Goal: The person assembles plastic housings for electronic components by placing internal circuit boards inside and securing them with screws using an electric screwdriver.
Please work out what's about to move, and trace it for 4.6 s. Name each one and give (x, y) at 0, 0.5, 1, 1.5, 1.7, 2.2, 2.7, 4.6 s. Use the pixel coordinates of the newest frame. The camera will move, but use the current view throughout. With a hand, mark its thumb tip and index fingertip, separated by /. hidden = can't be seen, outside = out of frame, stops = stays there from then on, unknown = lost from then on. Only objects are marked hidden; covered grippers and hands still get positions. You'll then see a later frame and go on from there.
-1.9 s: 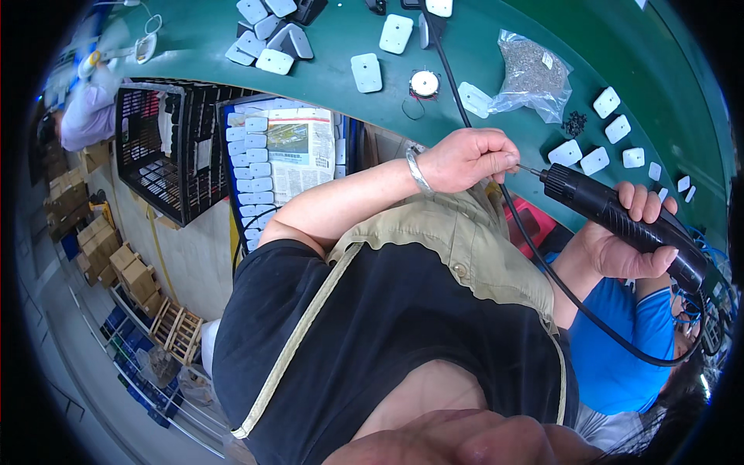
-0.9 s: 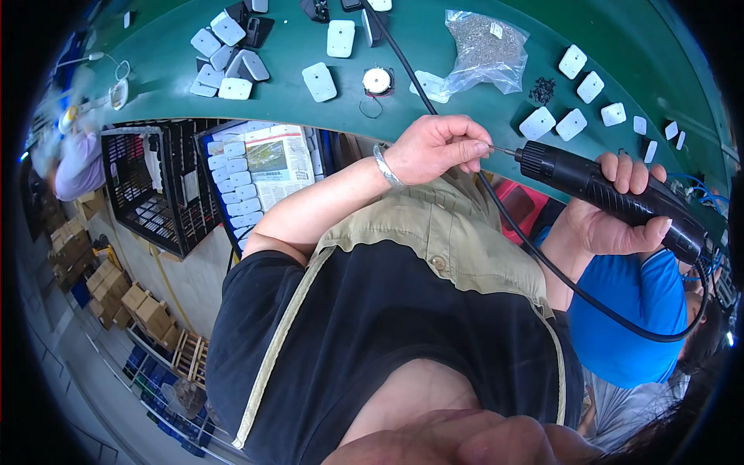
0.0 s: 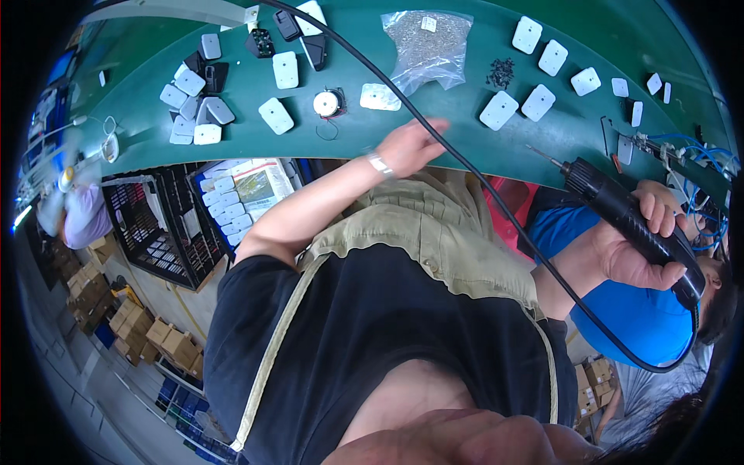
black electric screwdriver: (634, 223) (639, 214) (633, 206) (514, 238) (457, 243) (424, 238) (399, 261) (463, 218)
black plastic housing with pale gray cover: (499, 110) (504, 116) (424, 140) (342, 174) (342, 174) (337, 175) (345, 179) (331, 175)
left hand: (448, 149)/(451, 129) (508, 121)/(512, 101) (434, 140)/(435, 118) (361, 168)/(352, 134) (358, 168)/(349, 136) (358, 171)/(349, 135) (364, 176)/(357, 140) (342, 160)/(349, 132)
right hand: (684, 279)/(690, 220) (689, 269)/(692, 215) (691, 275)/(699, 201) (612, 414)/(696, 224) (559, 440)/(668, 203) (511, 445)/(630, 167) (458, 429)/(463, 296) (559, 388)/(614, 141)

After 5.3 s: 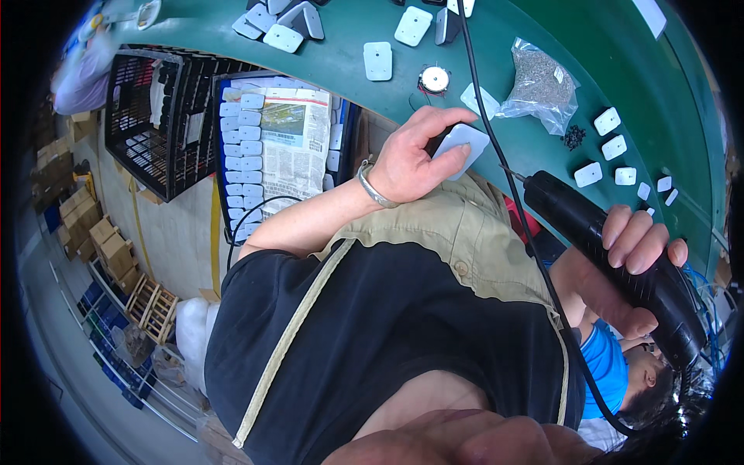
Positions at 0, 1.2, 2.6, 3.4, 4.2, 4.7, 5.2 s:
black electric screwdriver: (613, 256) (610, 252) (620, 245) (616, 245) (599, 231) (592, 235) (599, 236)
black plastic housing with pale gray cover: (459, 151) (466, 155) (462, 124) stops
left hand: (465, 151)/(475, 120) (473, 148)/(479, 132) (461, 127)/(456, 103) (446, 72)/(445, 68) (466, 143)/(476, 146) (475, 151)/(486, 157) (485, 160)/(493, 167)
right hand: (635, 360)/(693, 252) (635, 347)/(682, 242) (655, 313)/(679, 240) (650, 323)/(677, 242) (643, 340)/(683, 228) (639, 339)/(678, 217) (645, 339)/(683, 217)

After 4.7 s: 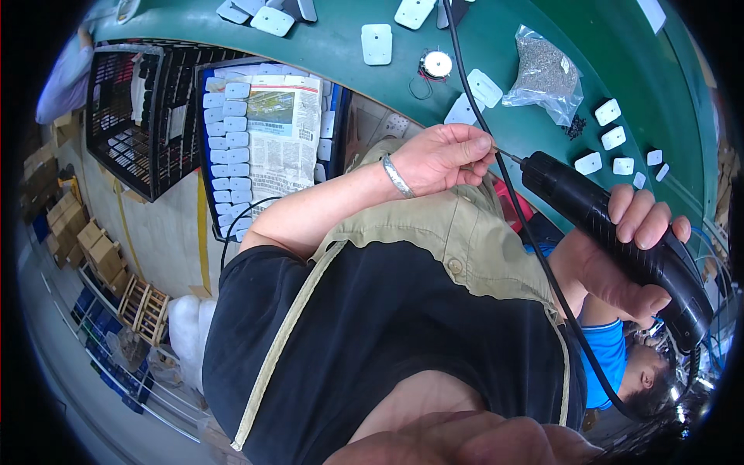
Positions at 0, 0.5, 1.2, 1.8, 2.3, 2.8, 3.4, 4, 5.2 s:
black electric screwdriver: (616, 235) (622, 236) (615, 236) (620, 236) (623, 240) (617, 239) (609, 240) (598, 242) (589, 234)
black plastic housing with pale gray cover: (463, 112) (463, 112) (463, 112) (467, 112) (471, 116) (438, 136) (442, 136) (466, 142) (457, 133)
left hand: (488, 141)/(498, 148) (499, 151)/(505, 158) (496, 162)/(506, 166) (469, 125)/(462, 86) (473, 124)/(476, 98) (447, 134)/(450, 108) (446, 133)/(451, 109) (470, 140)/(470, 109) (458, 138)/(459, 104)
right hand: (658, 336)/(696, 222) (663, 336)/(699, 223) (660, 330)/(689, 225) (662, 324)/(688, 225) (656, 332)/(690, 236) (651, 347)/(697, 236) (640, 347)/(692, 230) (629, 342)/(687, 225) (621, 333)/(668, 220)

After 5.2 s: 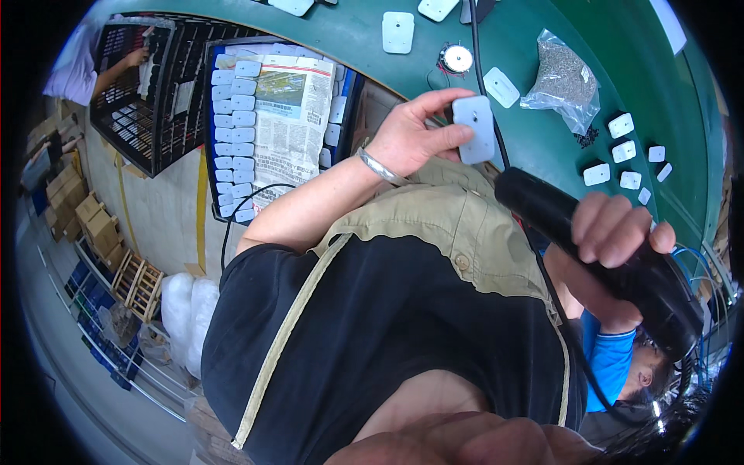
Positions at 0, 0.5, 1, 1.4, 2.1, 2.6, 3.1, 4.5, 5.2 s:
black electric screwdriver: (601, 248) (612, 256) (612, 264) (615, 259) (617, 255) (655, 210) (666, 220) (634, 223) (631, 249)
black plastic housing with pale gray cover: (473, 129) (464, 127) (476, 131) (473, 113) (473, 104) (473, 104) (473, 104) (482, 108) (479, 145)
left hand: (474, 134)/(477, 100) (459, 125)/(467, 99) (472, 124)/(482, 101) (475, 112)/(476, 89) (462, 99)/(460, 81) (603, 252)/(675, 178) (654, 244)/(710, 212) (487, 117)/(486, 91) (487, 146)/(493, 114)
right hand: (621, 349)/(680, 244) (629, 360)/(692, 256) (623, 357)/(686, 261) (628, 341)/(680, 243) (632, 338)/(680, 241) (631, 193)/(650, 156) (644, 195)/(665, 160) (666, 282)/(682, 205) (654, 363)/(713, 258)

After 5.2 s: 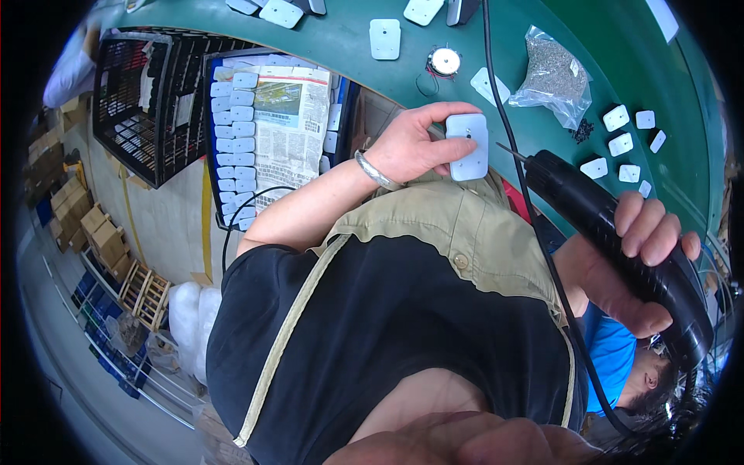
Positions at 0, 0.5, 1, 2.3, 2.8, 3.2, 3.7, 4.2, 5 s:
black electric screwdriver: (621, 242) (610, 241) (604, 249) (623, 228) (621, 225) (623, 219) (622, 220) (623, 226) (622, 230)
black plastic housing with pale gray cover: (467, 146) (475, 162) (475, 166) (455, 130) (489, 137) (483, 133) stops
left hand: (474, 146)/(481, 115) (483, 167)/(493, 131) (480, 170)/(492, 134) (462, 135)/(468, 110) (495, 143)/(496, 122) (461, 118)/(457, 97) (469, 111)/(469, 101) (464, 109)/(461, 107) (402, 124)/(393, 125)
right hand: (650, 359)/(709, 246) (640, 354)/(701, 229) (623, 357)/(688, 244) (663, 310)/(694, 221) (663, 296)/(687, 210) (664, 295)/(684, 204) (662, 291)/(681, 200) (659, 296)/(683, 206) (653, 296)/(681, 212)

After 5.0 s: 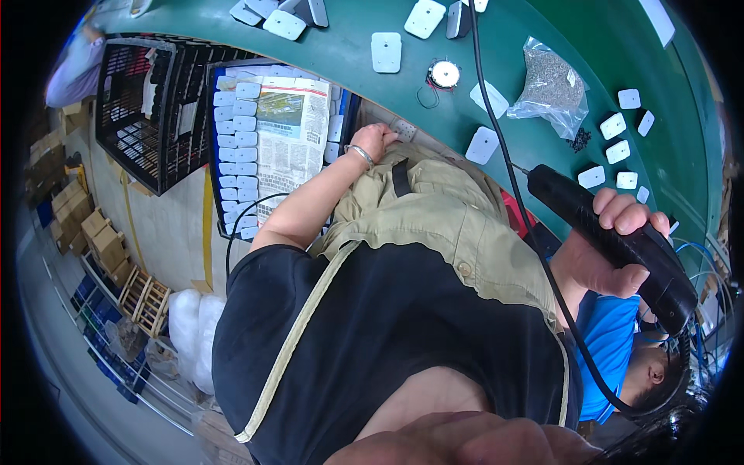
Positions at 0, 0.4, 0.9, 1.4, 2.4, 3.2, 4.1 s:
black electric screwdriver: (615, 236) (613, 236) (623, 236) (620, 252) (617, 248) (631, 211) (627, 219)
left hand: (402, 136)/(393, 137) (398, 138)/(394, 136) (389, 147)/(387, 146) (549, 51)/(517, 57) (443, 89)/(441, 77) (522, 147)/(532, 110) (522, 114)/(533, 83)
right hand: (646, 297)/(672, 216) (644, 298)/(670, 215) (650, 299)/(675, 220) (638, 296)/(665, 223) (645, 302)/(670, 235) (622, 195)/(641, 174) (637, 221)/(662, 188)

